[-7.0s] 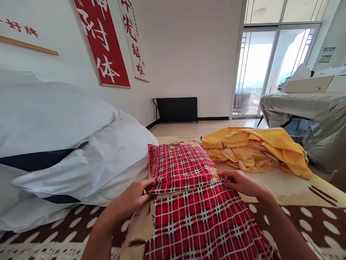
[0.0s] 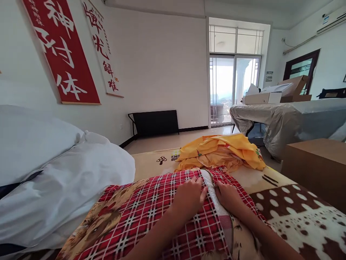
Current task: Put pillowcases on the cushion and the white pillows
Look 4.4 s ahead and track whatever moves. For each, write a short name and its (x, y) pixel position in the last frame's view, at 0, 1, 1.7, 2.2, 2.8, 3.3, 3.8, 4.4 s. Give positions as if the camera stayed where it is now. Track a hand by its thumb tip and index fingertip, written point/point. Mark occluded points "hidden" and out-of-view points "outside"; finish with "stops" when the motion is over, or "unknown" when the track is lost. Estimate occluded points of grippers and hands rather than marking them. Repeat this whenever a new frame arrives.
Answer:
cushion in red plaid pillowcase: (168, 213) (164, 223) (165, 221) (167, 218) (142, 194) (147, 196) (147, 193) (139, 194)
left hand: (205, 189)/(201, 189) (199, 192)/(201, 202) (231, 251)/outside unknown
right hand: (218, 188)/(217, 190) (204, 192)/(205, 196) (200, 190)/(203, 184) (209, 179)/(204, 180) (217, 203)/(206, 201) (203, 190)/(196, 189) (205, 190)/(202, 195) (205, 192)/(204, 198)

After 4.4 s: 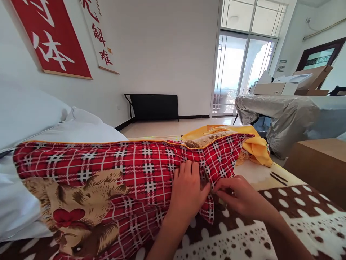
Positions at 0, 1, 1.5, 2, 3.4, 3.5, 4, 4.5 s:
cushion in red plaid pillowcase: (135, 189) (137, 192) (136, 195) (137, 195) (138, 196) (138, 196) (139, 195) (139, 192)
left hand: (203, 179)/(200, 173) (199, 173)/(198, 186) (201, 179)/(199, 192) (202, 174)/(203, 180) (206, 178)/(206, 188) (206, 176)/(205, 186) (204, 173)/(203, 183) (206, 174)/(201, 185)
right hand: (218, 192)/(216, 199) (212, 180)/(213, 184) (207, 179)/(205, 176) (212, 179)/(207, 179) (211, 184)/(213, 187) (211, 181)/(211, 184) stops

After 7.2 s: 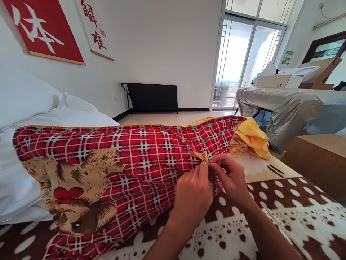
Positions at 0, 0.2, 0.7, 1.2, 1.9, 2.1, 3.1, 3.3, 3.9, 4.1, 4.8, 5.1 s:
cushion in red plaid pillowcase: (135, 175) (135, 175) (135, 175) (137, 176) (138, 175) (138, 175) (140, 174) (140, 172) (140, 172) (140, 172) (142, 172) (144, 172)
left hand: (202, 177)/(208, 171) (202, 177)/(208, 172) (205, 174)/(208, 171) (204, 170)/(205, 163) (205, 168)/(213, 164) (205, 168)/(210, 171) (199, 163)/(202, 161) (204, 169)/(205, 154) (209, 175)/(212, 156) (209, 174)/(214, 156) (205, 165)/(211, 166) (202, 164)/(206, 169)
right hand: (213, 165)/(212, 168) (213, 164)/(212, 167) (213, 164)/(212, 167) (214, 163)/(213, 165) (210, 168)/(210, 171) (210, 168)/(210, 171) (206, 173)/(206, 176) (210, 165)/(210, 169) (214, 162)/(212, 164) (214, 162)/(213, 164) (209, 167)/(210, 170) (209, 169)/(209, 172)

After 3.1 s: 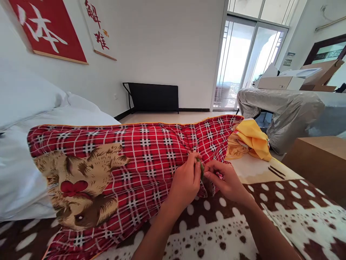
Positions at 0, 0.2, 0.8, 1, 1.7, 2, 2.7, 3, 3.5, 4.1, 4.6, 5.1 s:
cushion in red plaid pillowcase: (141, 173) (141, 172) (141, 171) (141, 171) (142, 172) (144, 172) (145, 171) (143, 171) (152, 171) (158, 173) (156, 174) (155, 175)
left hand: (199, 163)/(202, 161) (204, 169)/(206, 154) (209, 175)/(212, 156) (209, 174)/(214, 156) (205, 165)/(211, 166) (203, 164)/(206, 169) (191, 157)/(194, 161) (191, 161)/(197, 163) (189, 163)/(197, 163) (209, 168)/(213, 161) (209, 168)/(215, 169) (204, 164)/(211, 164)
right hand: (206, 173)/(206, 176) (211, 166)/(211, 169) (214, 162)/(213, 165) (214, 162)/(213, 164) (210, 167)/(210, 171) (209, 169)/(209, 172) (203, 176)/(205, 179) (205, 177)/(207, 181) (211, 180)/(211, 184) (215, 170)/(213, 172) (209, 175)/(210, 179) (207, 176)/(209, 181)

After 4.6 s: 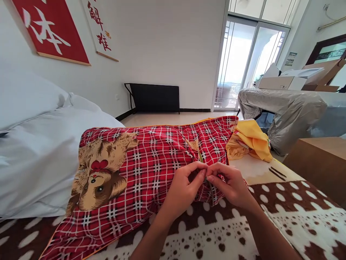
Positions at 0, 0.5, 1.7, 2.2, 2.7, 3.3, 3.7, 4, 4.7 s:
cushion in red plaid pillowcase: (154, 176) (153, 176) (151, 176) (153, 175) (160, 177) (159, 181) stops
left hand: (207, 170)/(214, 170) (203, 166)/(209, 165) (192, 160)/(197, 162) (186, 160)/(192, 160) (195, 159)/(195, 152) (205, 168)/(209, 168) (203, 166)/(206, 167) (201, 167)/(205, 167) (199, 176)/(207, 180)

